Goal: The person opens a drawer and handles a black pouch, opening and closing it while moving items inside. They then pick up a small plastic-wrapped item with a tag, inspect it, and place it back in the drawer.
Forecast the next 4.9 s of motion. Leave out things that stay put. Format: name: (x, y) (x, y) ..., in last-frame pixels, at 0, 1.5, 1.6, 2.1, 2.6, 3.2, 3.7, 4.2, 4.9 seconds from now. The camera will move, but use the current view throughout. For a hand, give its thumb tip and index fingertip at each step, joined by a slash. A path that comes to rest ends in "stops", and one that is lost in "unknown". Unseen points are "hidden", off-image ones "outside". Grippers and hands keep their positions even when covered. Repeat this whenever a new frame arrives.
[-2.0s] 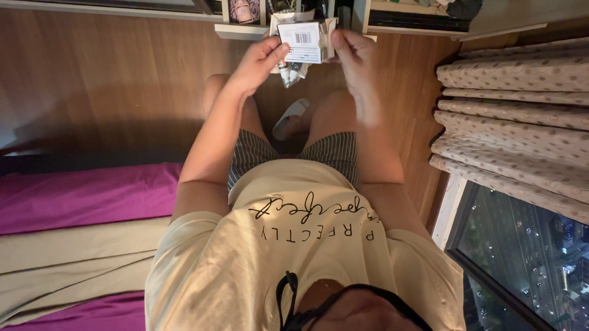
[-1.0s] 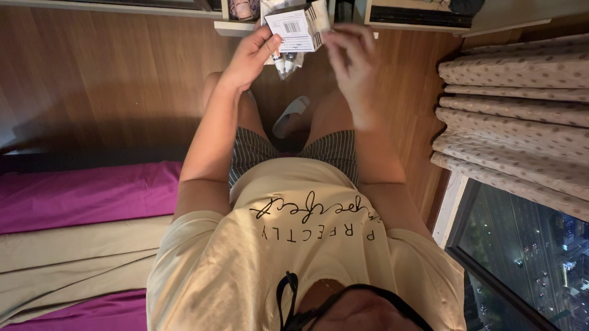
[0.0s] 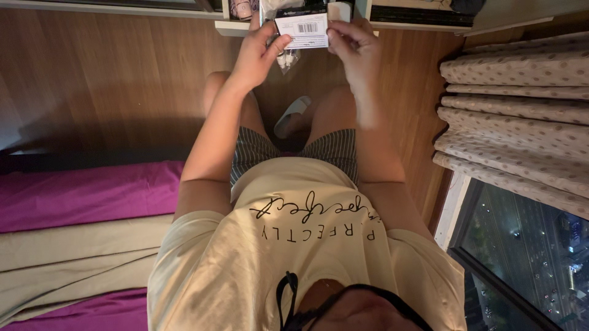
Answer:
black and white barcode box: (302, 28) (281, 22) (280, 21) (281, 23) (294, 26) (295, 26) (291, 28) (297, 35) (295, 28)
gray Artline stamp pad: hidden (320, 25) (318, 25) (318, 24) (349, 18) (358, 15) (358, 23) (349, 23) (338, 34)
left hand: (288, 39)/(287, 25) (275, 35)/(276, 25) (276, 35)/(277, 26) (278, 36)/(279, 31) (282, 42)/(282, 38) (281, 42)/(281, 36) (278, 41)/(279, 30) (284, 50)/(283, 31) (283, 45)/(278, 30)
right hand: (330, 34)/(331, 25) (329, 51)/(346, 47) (327, 50)/(344, 46) (316, 56)/(332, 30) (374, 24)/(363, 18) (370, 24)/(367, 14) (368, 30)/(364, 13) (350, 33)/(357, 14) (336, 43)/(337, 16)

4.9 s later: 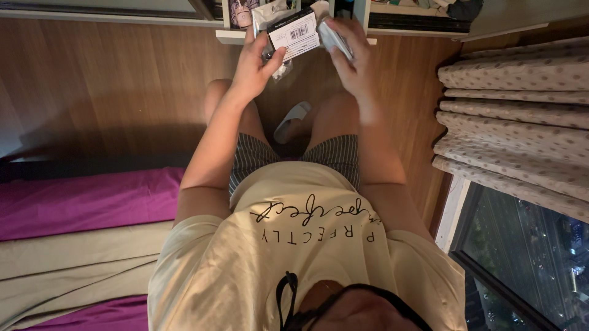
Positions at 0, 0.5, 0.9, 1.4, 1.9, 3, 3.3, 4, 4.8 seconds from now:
black and white barcode box: (294, 35) (299, 38) (304, 42) (297, 37) (296, 37) (294, 35) (297, 39) (303, 53) (290, 41)
gray Artline stamp pad: (336, 40) (340, 49) (346, 46) (357, 45) (346, 43) (337, 47) (348, 40) (350, 49) (343, 36)
left hand: (283, 51)/(278, 37) (286, 52)/(279, 40) (291, 55)/(281, 41) (285, 53)/(283, 31) (283, 52)/(281, 31) (282, 50)/(275, 29) (285, 55)/(278, 33) (287, 67)/(278, 48) (279, 57)/(278, 34)
right hand: (335, 48)/(335, 23) (341, 46)/(329, 36) (342, 53)/(335, 30) (349, 53)/(364, 17) (342, 51)/(344, 28) (331, 59)/(328, 23) (340, 53)/(334, 23) (348, 57)/(341, 37) (355, 35)/(349, 17)

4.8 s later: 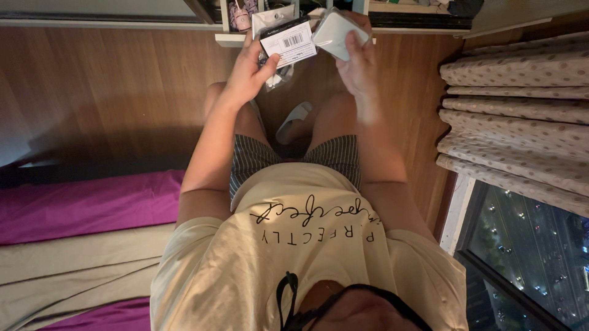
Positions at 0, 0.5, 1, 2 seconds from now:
right hand: (352, 35)/(346, 17) (350, 39)/(351, 21) (335, 49)/(335, 33) (330, 43)/(335, 24)

